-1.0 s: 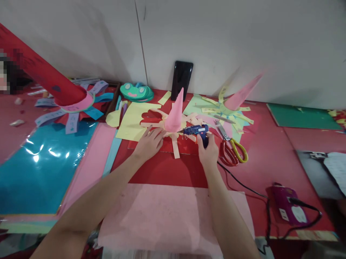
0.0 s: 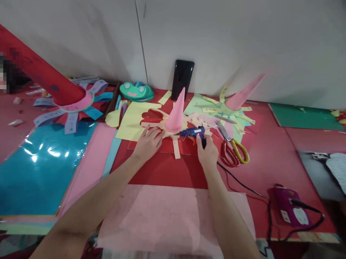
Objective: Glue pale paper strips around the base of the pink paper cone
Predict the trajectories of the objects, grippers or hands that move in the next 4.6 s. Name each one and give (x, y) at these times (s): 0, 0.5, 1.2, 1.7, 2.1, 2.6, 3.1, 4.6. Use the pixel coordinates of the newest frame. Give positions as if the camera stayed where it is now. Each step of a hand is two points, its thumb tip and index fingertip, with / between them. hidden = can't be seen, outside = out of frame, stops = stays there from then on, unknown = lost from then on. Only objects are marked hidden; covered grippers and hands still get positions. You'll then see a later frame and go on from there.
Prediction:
left hand: (160, 137)/(165, 134) (161, 138)/(166, 132) (172, 154)/(177, 144) (173, 153)/(176, 151) stops

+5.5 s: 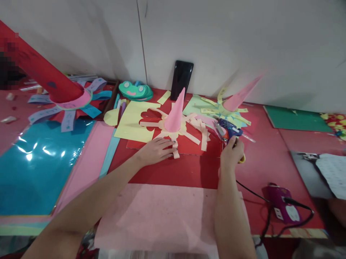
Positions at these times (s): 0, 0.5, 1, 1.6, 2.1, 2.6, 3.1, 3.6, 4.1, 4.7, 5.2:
left hand: (172, 153)/(175, 150) (171, 149)/(176, 145) (171, 148)/(173, 139) (173, 152)/(174, 139) (174, 153)/(175, 139) (173, 152)/(176, 141) (174, 153)/(176, 143) (171, 145)/(174, 135) (172, 146)/(171, 137) (171, 145)/(170, 138) (169, 144)/(170, 138)
right hand: (235, 136)/(230, 137) (206, 137)/(204, 135) (186, 142)/(184, 142) (178, 146)/(179, 149) (177, 147)/(179, 150) stops

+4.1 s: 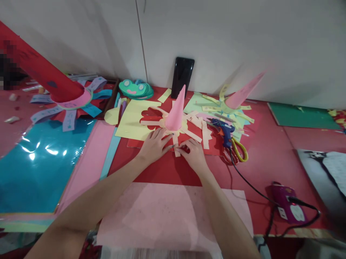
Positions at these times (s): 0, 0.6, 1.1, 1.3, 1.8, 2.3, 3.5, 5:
left hand: (172, 144)/(172, 135) (171, 144)/(171, 136) (170, 142)/(171, 137) (170, 142)/(171, 137) (170, 142)/(171, 137) (170, 142)/(171, 137) (174, 152)/(175, 148) (171, 146)/(172, 136)
right hand: (177, 147)/(180, 149) (178, 148)/(180, 148) (177, 147)/(180, 148) (178, 144)/(179, 137) (176, 142)/(176, 133) (176, 143)/(175, 134) (176, 152)/(178, 133) (174, 144)/(175, 141)

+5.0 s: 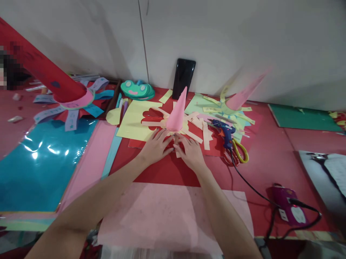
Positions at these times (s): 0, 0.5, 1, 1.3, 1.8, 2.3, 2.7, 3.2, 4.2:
pink paper cone with pale peach strips: (177, 117) (177, 117) (177, 117) (177, 117) (177, 117) (177, 117) (177, 117) (177, 117) (173, 107)
left hand: (172, 147)/(172, 136) (172, 146)/(172, 138) (172, 146)/(172, 138) (171, 145)/(172, 138) (170, 144)/(172, 138) (170, 144)/(172, 138) (170, 145)/(172, 138) (168, 115)/(166, 109) (175, 93)/(170, 92)
right hand: (175, 145)/(176, 141) (175, 144)/(176, 142) (176, 144)/(177, 143) (175, 144)/(176, 143) (175, 144)/(174, 143) (175, 144)/(174, 144) (177, 143)/(175, 141) (198, 136)/(197, 141) (200, 135)/(198, 137)

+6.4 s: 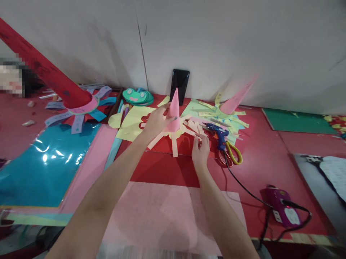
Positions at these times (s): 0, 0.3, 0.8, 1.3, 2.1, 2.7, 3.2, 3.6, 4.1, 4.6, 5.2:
left hand: (174, 116)/(175, 105) (174, 122)/(173, 105) (164, 132)/(165, 122) (162, 134)/(164, 124) (163, 134)/(165, 124) (163, 134)/(164, 124) (162, 134)/(164, 124) (161, 130)/(163, 122) (155, 127)/(157, 128) (164, 135)/(162, 131) (164, 135)/(162, 133)
right hand: (197, 137)/(195, 135) (196, 137)/(194, 136) (191, 120)/(192, 120) (174, 102)/(181, 100) stops

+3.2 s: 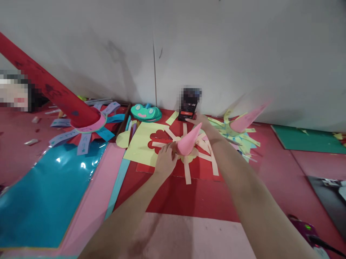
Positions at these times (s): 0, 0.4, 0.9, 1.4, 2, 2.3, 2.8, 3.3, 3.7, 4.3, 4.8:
left hand: (174, 153)/(176, 143) (172, 150)/(175, 141) (167, 147)/(169, 147) (175, 154)/(173, 150) (175, 155)/(174, 152) (175, 155)/(174, 152) (175, 155)/(174, 153) (176, 155)/(175, 153) (175, 155)/(175, 153) (176, 155)/(175, 153) (184, 164)/(182, 157)

